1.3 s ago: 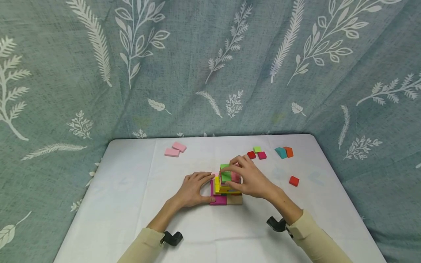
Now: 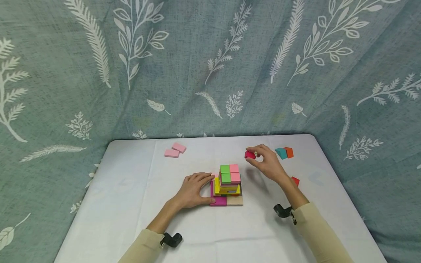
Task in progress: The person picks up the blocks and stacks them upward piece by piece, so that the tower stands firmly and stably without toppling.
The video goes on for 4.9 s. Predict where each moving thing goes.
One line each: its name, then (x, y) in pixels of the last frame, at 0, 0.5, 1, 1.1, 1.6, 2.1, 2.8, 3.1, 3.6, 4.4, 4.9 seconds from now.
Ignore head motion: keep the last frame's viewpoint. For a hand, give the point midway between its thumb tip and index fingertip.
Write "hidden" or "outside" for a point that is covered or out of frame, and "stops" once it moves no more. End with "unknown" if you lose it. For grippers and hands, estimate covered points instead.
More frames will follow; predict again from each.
magenta square block: (249, 155) (235, 167) stops
red square block: (251, 155) (251, 155) (251, 155) (251, 155) (251, 155) (251, 156) (245, 154) (240, 163) (236, 176) stops
right hand: (238, 155) (223, 168) (222, 168) (222, 168) (235, 155) (241, 155) (237, 155) (230, 165) (228, 177) (229, 174) (248, 152)

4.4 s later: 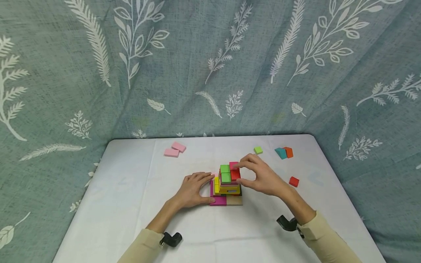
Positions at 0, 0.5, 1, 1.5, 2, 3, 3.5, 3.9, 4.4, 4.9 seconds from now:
lime square block: (258, 150) (258, 150) (257, 150) (228, 154) (223, 166) stops
orange-red square block: (294, 181) (294, 181) (294, 181) (294, 181) (294, 181) (294, 181) (294, 181) (294, 181) (287, 175) (245, 166)
right hand: (229, 174) (248, 152) (246, 149) (219, 155) (213, 168) (215, 167) (257, 162) (282, 175) (276, 173) (235, 166)

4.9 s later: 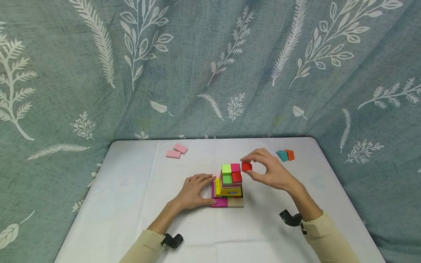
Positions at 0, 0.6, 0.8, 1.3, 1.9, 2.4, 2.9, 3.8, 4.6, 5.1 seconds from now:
orange-red square block: (247, 167) (227, 178) stops
pink rectangular block: (173, 154) (173, 154) (173, 154) (173, 154) (173, 154) (173, 154) (173, 154) (173, 154) (174, 155) (199, 157)
right hand: (237, 168) (216, 181) (217, 181) (216, 180) (217, 180) (230, 169) (232, 188) stops

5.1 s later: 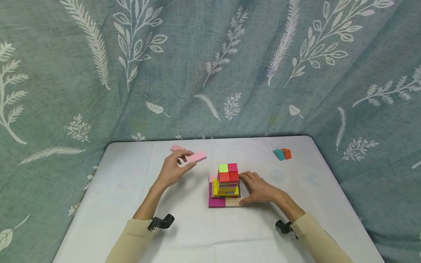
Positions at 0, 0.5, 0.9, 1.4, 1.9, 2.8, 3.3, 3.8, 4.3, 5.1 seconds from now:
pink rectangular block: (196, 157) (226, 166) stops
pink rectangular block: (177, 148) (177, 148) (177, 148) (177, 148) (177, 148) (180, 152) (202, 151) (227, 174) stops
left hand: (187, 159) (215, 166) (218, 166) (218, 166) (187, 150) (171, 151) (194, 154) (218, 175) (220, 176) (222, 177)

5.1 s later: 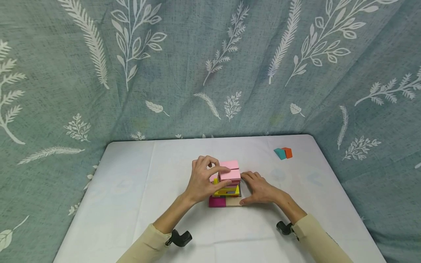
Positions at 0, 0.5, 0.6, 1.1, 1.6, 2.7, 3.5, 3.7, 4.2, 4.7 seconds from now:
teal pentagon block: (280, 153) (280, 153) (280, 153) (280, 153) (280, 153) (280, 152) (248, 148) (234, 158) (228, 164) (229, 164)
left hand: (222, 176) (221, 171) (222, 171) (217, 170) (204, 188) stops

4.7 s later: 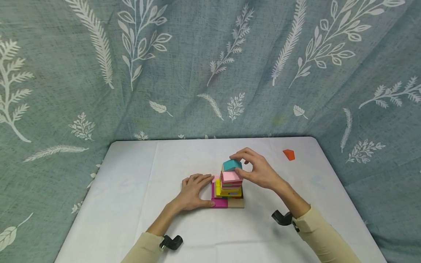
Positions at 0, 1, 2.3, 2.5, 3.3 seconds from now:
orange pentagon block: (289, 154) (289, 154) (243, 160) (236, 172) (233, 175)
right hand: (225, 165) (272, 148) (240, 161) (231, 172) (228, 176)

